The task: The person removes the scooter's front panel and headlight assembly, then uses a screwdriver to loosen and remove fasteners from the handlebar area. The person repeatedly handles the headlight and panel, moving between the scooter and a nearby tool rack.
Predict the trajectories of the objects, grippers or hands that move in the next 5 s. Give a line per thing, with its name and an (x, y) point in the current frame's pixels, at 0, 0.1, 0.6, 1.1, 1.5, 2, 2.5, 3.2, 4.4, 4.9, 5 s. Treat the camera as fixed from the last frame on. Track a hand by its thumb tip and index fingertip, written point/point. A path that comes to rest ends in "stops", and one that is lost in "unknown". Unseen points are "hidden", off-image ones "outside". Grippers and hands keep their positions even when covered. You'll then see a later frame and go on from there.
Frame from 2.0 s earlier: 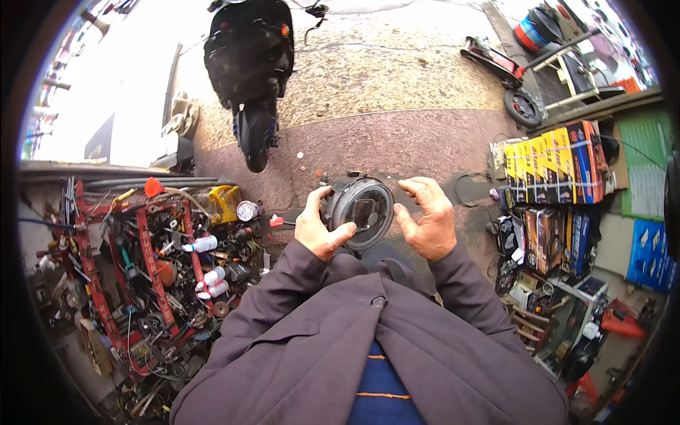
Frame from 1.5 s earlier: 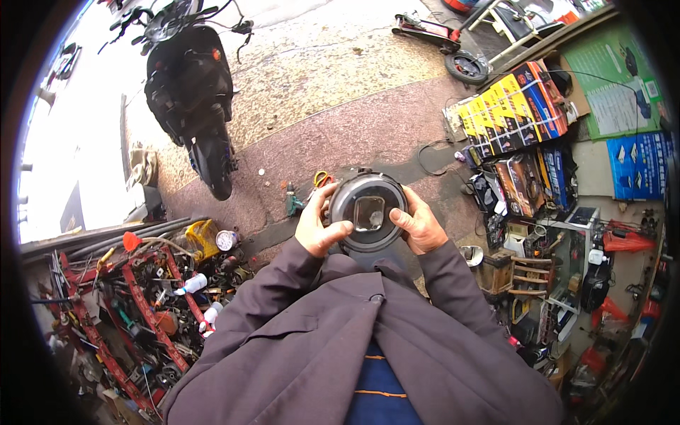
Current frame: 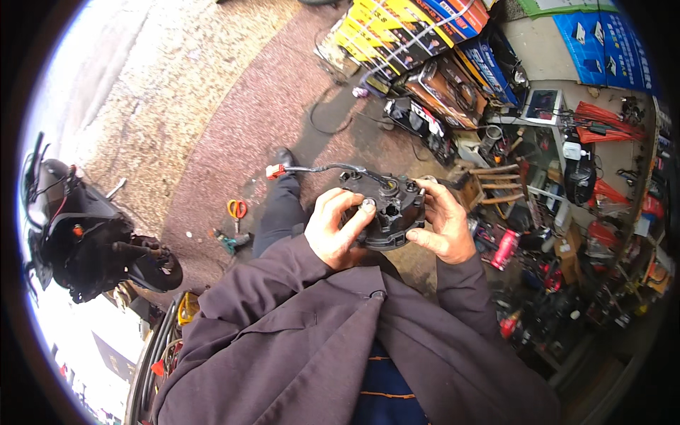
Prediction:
round headlight assembly with cable: (384, 209) (389, 197) (394, 158) (392, 168) (393, 171) (389, 165) (373, 153) (365, 142) (384, 151) (375, 156) (375, 156)
left hand: (360, 242)/(372, 209) (365, 232)/(378, 194) (367, 200)/(377, 152) (374, 201)/(382, 146) (375, 200)/(379, 147) (372, 195)/(373, 147) (372, 183)/(364, 121) (346, 145)/(337, 116) (356, 157)/(354, 136) (338, 150)/(346, 143) (339, 149)/(345, 144)
right hand: (408, 237)/(417, 182) (411, 225)/(421, 174) (405, 187)/(423, 143) (411, 180)/(422, 151) (414, 179)/(422, 158) (410, 174)/(420, 150) (410, 151)/(403, 144) (400, 132)/(398, 122) (406, 150)/(413, 128) (412, 155)/(413, 126) (412, 158)/(414, 126)

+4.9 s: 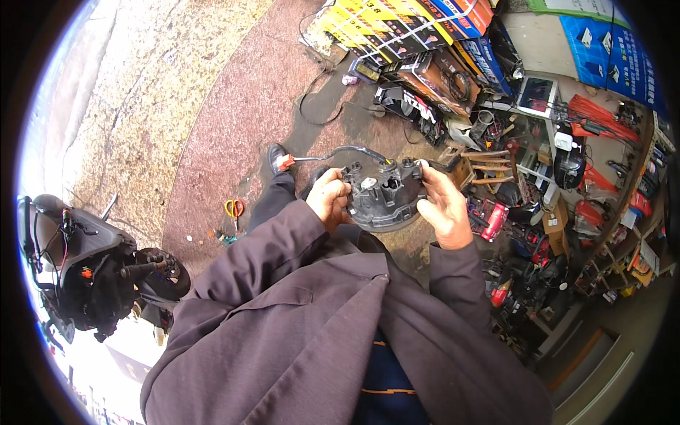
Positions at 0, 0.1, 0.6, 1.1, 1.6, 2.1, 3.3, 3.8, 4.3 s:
round headlight assembly with cable: (384, 197) (384, 197) (388, 188) (393, 189) (394, 199) (392, 200) (467, 80) (444, 63) (437, 62)
left hand: (347, 188)/(352, 175) (347, 186)/(352, 178) (345, 179)/(368, 181) (353, 183)/(373, 167) (360, 196)/(389, 169) (380, 214)/(358, 145) (390, 134)/(377, 104) (356, 169)/(334, 152) (355, 159)/(334, 144)
right hand: (420, 204)/(420, 167) (420, 207)/(422, 168) (402, 212)/(426, 170) (376, 230)/(449, 165) (375, 234)/(441, 176) (410, 221)/(437, 182) (470, 78)/(470, 78) (451, 61)/(450, 61) (433, 79)/(432, 82)

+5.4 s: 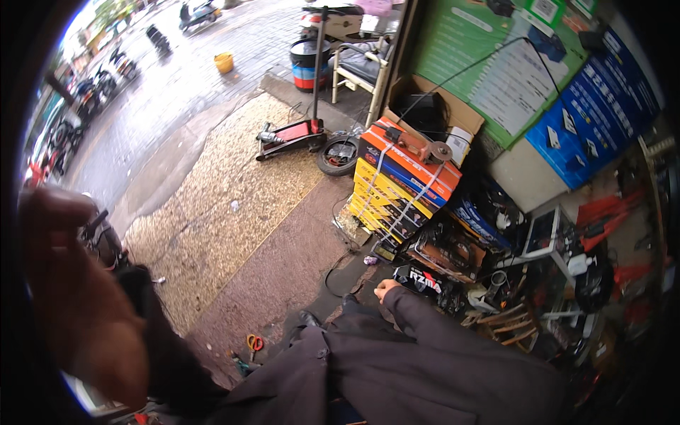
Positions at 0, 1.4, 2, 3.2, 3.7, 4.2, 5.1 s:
left hand: (99, 361)/(41, 216) (119, 287)/(113, 280) (168, 270)/(168, 269) (141, 308)/(143, 308) (150, 354)/(156, 354) (202, 424)/(205, 423) outside
right hand: (374, 289)/(378, 289) (336, 260)/(339, 261) (266, 229)/(270, 229) (206, 255)/(210, 252) (165, 296)/(168, 293) (198, 328)/(199, 324) (197, 403)/(197, 399)

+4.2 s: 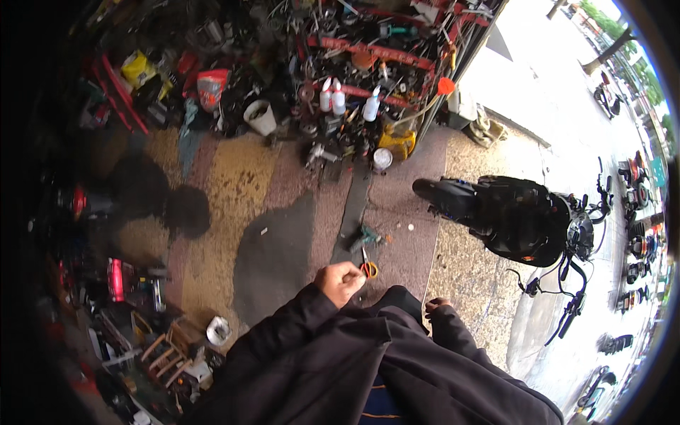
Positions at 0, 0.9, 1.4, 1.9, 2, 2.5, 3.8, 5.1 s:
flat silver metal tool: hidden outside outside outside outside outside (504, 275) hidden
left hand: (362, 277)/(359, 280) (337, 111)/(335, 116) (399, 95)/(397, 98) (430, 120)/(429, 124) (432, 123)/(429, 126) outside (479, 271)/(485, 271) (557, 230)/(558, 226)
right hand: (424, 302)/(425, 304) (392, 187)/(395, 189) (420, 206)/(421, 213) (382, 247)/(381, 252) (391, 250)/(389, 254) (422, 192)/(423, 199) (486, 271)/(488, 267) (592, 240)/(587, 243)

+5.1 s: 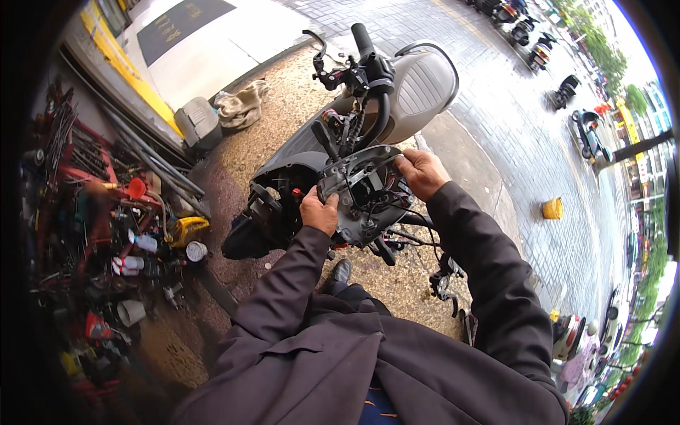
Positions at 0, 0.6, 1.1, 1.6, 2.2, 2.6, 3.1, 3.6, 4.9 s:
flat silver metal tool: hidden hidden (397, 160) (399, 159) (394, 121) (399, 127) (392, 128) (357, 161) (382, 162)
right hand: (396, 160)/(395, 165) (395, 158)/(390, 175) (403, 167)/(405, 162) (402, 161)/(408, 161) (396, 158)/(393, 155) (398, 156)/(402, 127) (394, 159)/(393, 153) (392, 161)/(383, 157) (389, 165)/(382, 155)

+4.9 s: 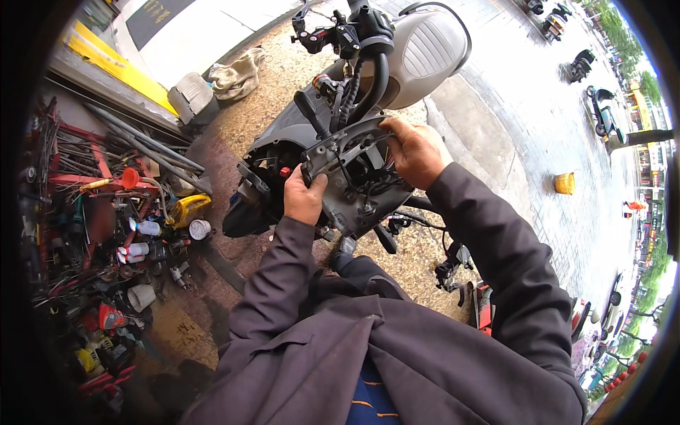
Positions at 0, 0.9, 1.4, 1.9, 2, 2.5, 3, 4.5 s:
flat silver metal tool: (380, 136) (344, 175) (342, 185) (336, 198) (339, 197) (293, 178) (203, 261) (79, 252)
gray scooter headlight housing: (356, 174) (370, 166) (371, 166) (371, 166) (372, 167) (380, 157) (380, 157) hidden
left hand: (325, 176)/(323, 163) (329, 178)/(335, 166) (331, 176)/(335, 167) (333, 177)/(334, 169) (334, 177)/(336, 169) (307, 207)/(311, 202) (214, 270)/(224, 266) (85, 260)/(86, 255)
right hand: (390, 139)/(382, 127) (349, 190)/(359, 191) (344, 192)/(354, 192) (343, 195)/(351, 194) (347, 196)/(354, 193) (306, 189)/(304, 190) (213, 268)/(213, 263) (60, 166)/(61, 162)

